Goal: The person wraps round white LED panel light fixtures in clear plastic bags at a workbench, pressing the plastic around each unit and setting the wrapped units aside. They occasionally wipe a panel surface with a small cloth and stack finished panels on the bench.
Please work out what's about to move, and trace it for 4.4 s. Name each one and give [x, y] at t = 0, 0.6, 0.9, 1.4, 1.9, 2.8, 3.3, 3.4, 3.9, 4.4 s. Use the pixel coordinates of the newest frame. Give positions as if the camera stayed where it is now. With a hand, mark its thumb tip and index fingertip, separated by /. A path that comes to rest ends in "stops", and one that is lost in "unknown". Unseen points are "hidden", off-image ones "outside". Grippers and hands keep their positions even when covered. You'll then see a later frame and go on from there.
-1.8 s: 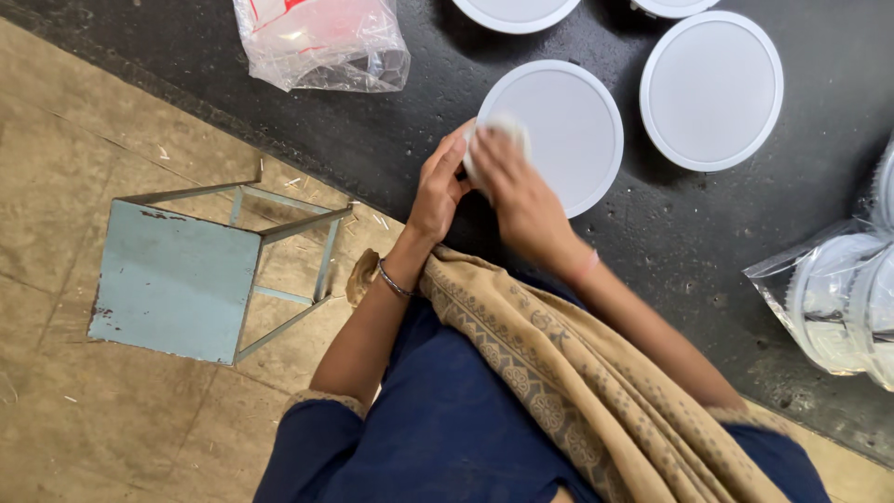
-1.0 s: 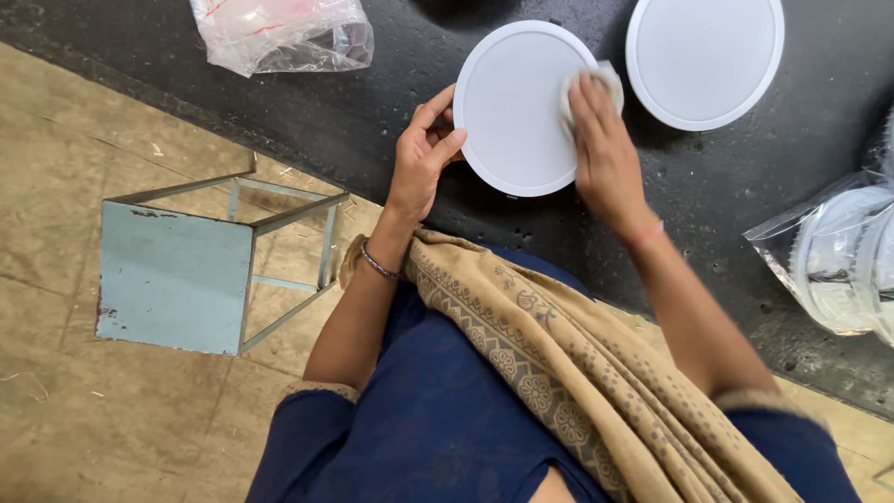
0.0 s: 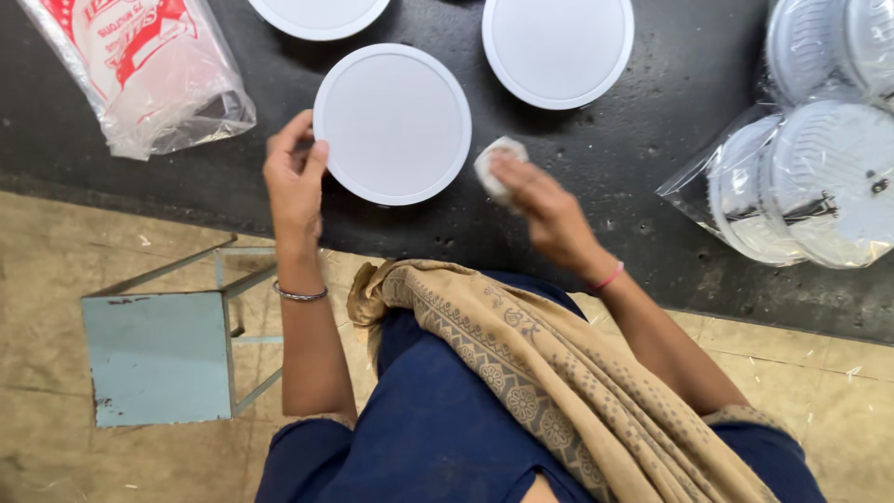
round white LED panel: [393, 124] [396, 124] [396, 124] [396, 124] [396, 124] [396, 124] [396, 124] [396, 124] [513, 139] [618, 175]
round white LED panel: [557, 35] [560, 28] [582, 87] [582, 86] [583, 87] [579, 87] [691, 9] stops
small white cloth: [500, 165] [640, 127] [583, 121] [656, 42] [652, 44] [632, 149] [652, 192] [650, 196] [710, 152] [672, 130]
left hand: [327, 138]/[306, 102] [536, 93]/[497, 63] [533, 143]/[510, 104] [539, 143]/[512, 100] [538, 140]/[513, 94] [536, 131]/[517, 89] [539, 107]/[503, 47] [410, 93]/[353, 63] [464, 156]/[432, 119] [557, 174]/[548, 135]
right hand: [525, 200]/[494, 169] [643, 152]/[639, 111] [589, 154]/[566, 114] [636, 84]/[630, 29] [636, 79]/[628, 22] [626, 175]/[617, 129] [654, 218]/[646, 181] [652, 220]/[644, 183] [714, 178]/[717, 132] [679, 153]/[683, 100]

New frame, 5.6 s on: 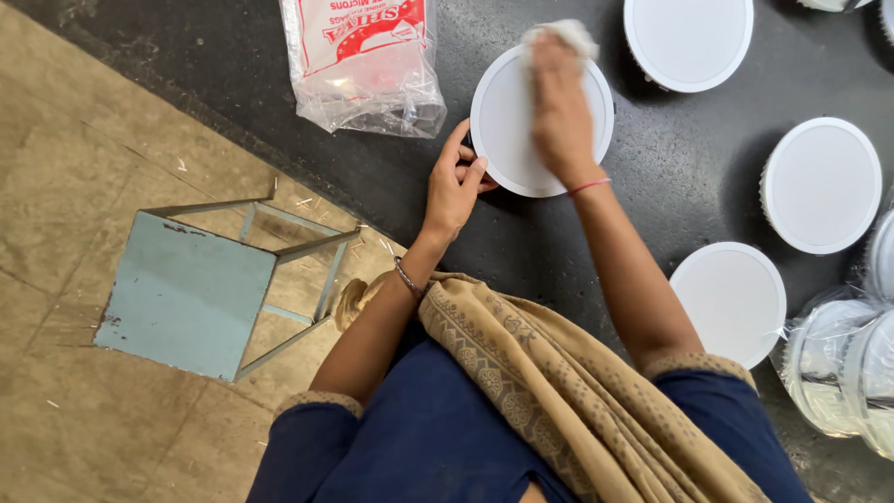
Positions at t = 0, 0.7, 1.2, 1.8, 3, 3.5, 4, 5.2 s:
round white LED panel: [539, 120] [539, 119] [532, 127] [562, 240] stops
round white LED panel: [687, 28] [687, 28] [687, 28] [687, 28] [623, 54] [617, 53] stops
small white cloth: [560, 43] [511, 165] [608, 120] [687, 193] [580, 17] [605, 82] [667, 72] [569, 71]
left hand: [484, 161]/[471, 120] [476, 151]/[469, 116] [478, 159]/[463, 114] [509, 169]/[517, 133] [551, 62]/[555, 37] [558, 87]/[550, 30] [559, 86]/[551, 30] [527, 41]/[554, 34]
right hand: [545, 104]/[537, 50] [513, 199]/[495, 160] [580, 152]/[587, 110] [676, 222]/[694, 178] [582, 68]/[569, 20] [595, 113]/[595, 67] [639, 92]/[653, 49] [577, 106]/[558, 84]

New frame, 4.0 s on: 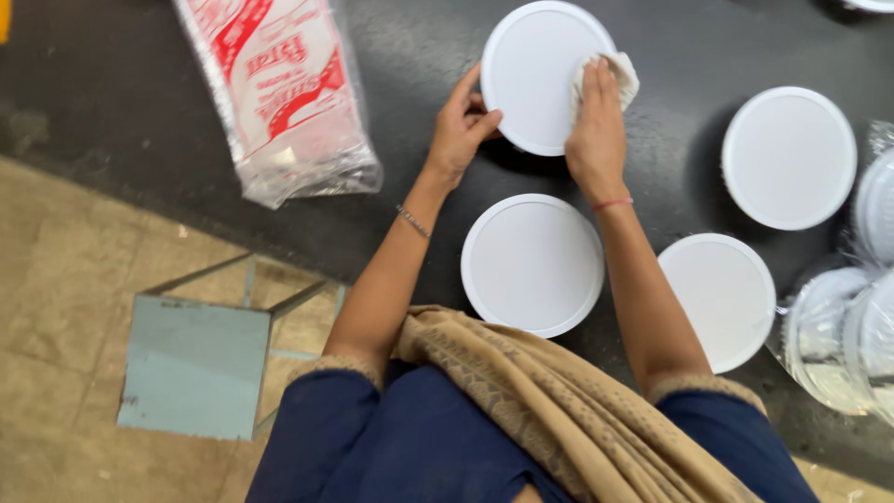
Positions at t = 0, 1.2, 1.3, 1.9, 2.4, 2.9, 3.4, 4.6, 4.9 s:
round white LED panel: [532, 265] [532, 265] [532, 265] [532, 265] [532, 265] [532, 265] [519, 260] [640, 207] [640, 207]
round white LED panel: [548, 77] [547, 82] [546, 80] [546, 80] [549, 83] [671, 73] stops
small white cloth: [606, 80] [501, 105] [524, 131] [497, 17] [579, 173] [654, 286] [744, 331] hidden hidden
left hand: [501, 115]/[483, 62] [457, 82]/[487, 65] [484, 95]/[487, 63] [486, 113]/[475, 69] [498, 112]/[484, 67] [476, 201]/[476, 191] [449, 212]/[449, 205] [541, 262]/[524, 239] [402, 247]/[414, 237]
right hand: [583, 103]/[588, 60] [518, 135]/[493, 120] [537, 154]/[515, 143] [522, 61]/[495, 21] [595, 195]/[578, 166] [662, 309]/[664, 279] [746, 357]/[757, 324] unknown

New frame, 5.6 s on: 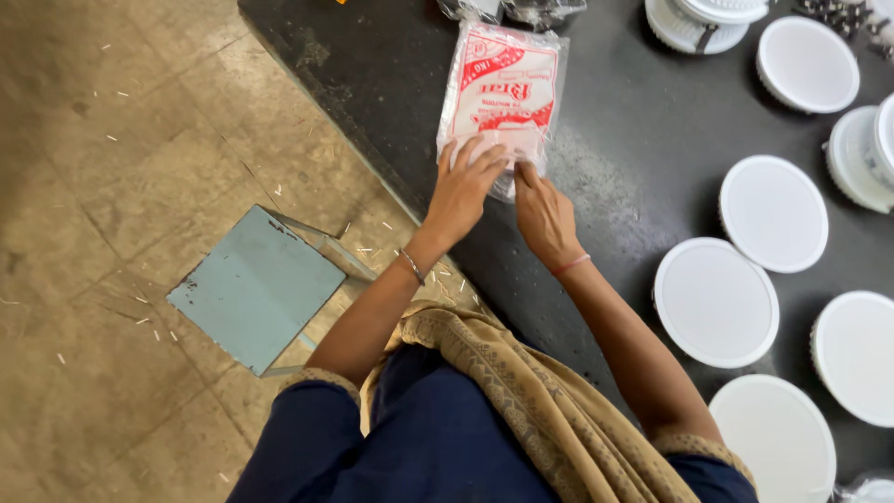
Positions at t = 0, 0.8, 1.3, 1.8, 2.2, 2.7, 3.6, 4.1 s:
clear plastic bag: hidden [646, 218] [631, 275] [668, 342] [643, 348] [668, 418] [722, 332] [685, 309]
red-printed packet of plastic bags: [500, 101] [523, 141] stops
left hand: [479, 181]/[503, 161] [628, 262]/[638, 164] [516, 249]/[519, 230] [649, 298]/[654, 298] [631, 290]/[639, 293] [660, 298]/[655, 330] [666, 377]/[656, 385] [582, 265]/[572, 228]
right hand: [522, 191]/[515, 173] [652, 238]/[696, 211] [756, 265]/[749, 255] [715, 302]/[727, 301] [741, 314]/[721, 308] outside/[818, 431] [739, 309]/[794, 271] [636, 298]/[732, 208]

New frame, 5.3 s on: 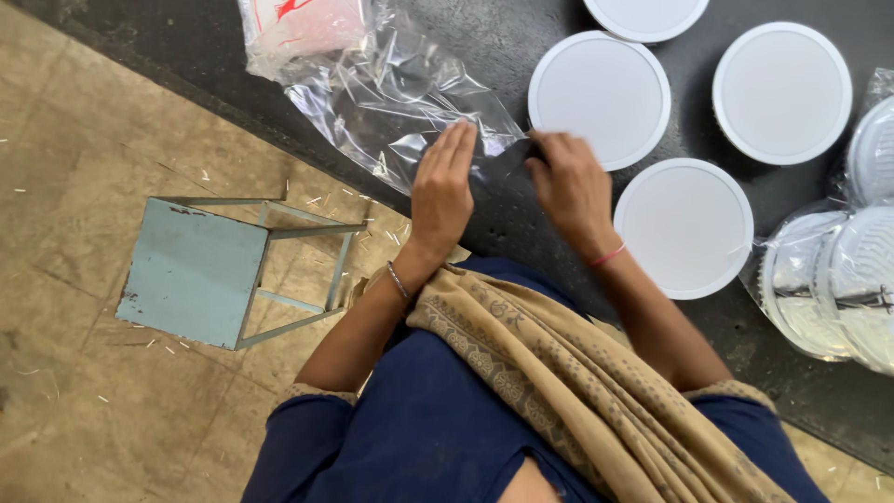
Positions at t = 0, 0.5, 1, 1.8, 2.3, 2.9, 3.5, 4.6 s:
round white LED panel: [599, 101] [607, 115] [642, 179] [545, 163] [536, 132] [504, 120] [509, 196] [501, 214]
clear plastic bag: [398, 109] [407, 108] [412, 114] [494, 133] [523, 129] [507, 127] [519, 168] [503, 197]
left hand: [457, 164]/[469, 124] [486, 143]/[485, 126] [533, 113]/[531, 102] [583, 189]/[594, 160] [500, 218]/[506, 133] [499, 160]/[527, 139] [489, 173]/[492, 142] [499, 137]/[497, 128]
right hand: [532, 170]/[536, 139] [593, 144]/[590, 131] [732, 172]/[713, 144] [592, 210]/[588, 180] [564, 178]/[565, 154] [534, 184]/[529, 162] [584, 153]/[563, 147] [533, 177]/[531, 159]

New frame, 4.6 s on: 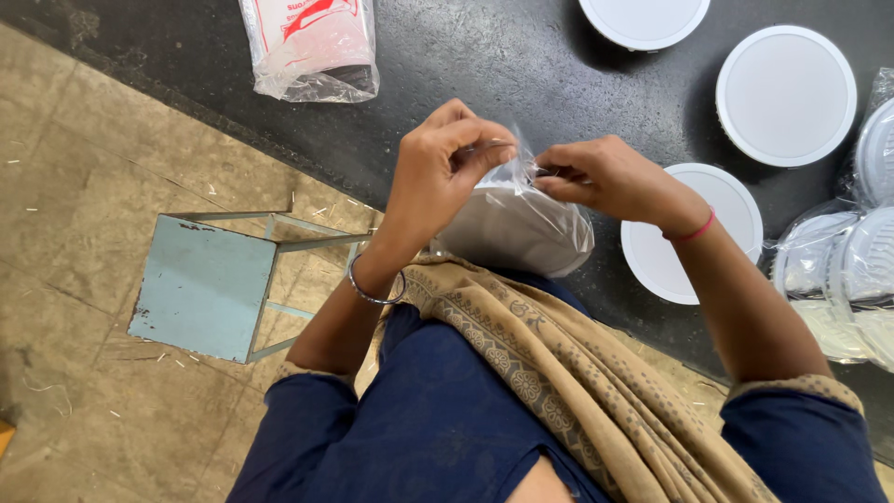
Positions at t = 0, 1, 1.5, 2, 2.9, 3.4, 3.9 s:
round white LED panel: [514, 228] [516, 226] [536, 232] [532, 233] outside outside hidden
clear plastic bag: [514, 210] [521, 216] [539, 225] [534, 235] outside outside hidden
left hand: [510, 152]/[508, 143] [535, 179]/[539, 121] [520, 206]/[544, 184] [532, 199]/[543, 166] [557, 179]/[558, 146] [588, 199]/[582, 175] [420, 133]/[419, 113]
right hand: [544, 189]/[540, 171] [556, 179]/[563, 175] [559, 183]/[551, 172] [527, 207]/[533, 164] outside outside [688, 261]/[681, 241]

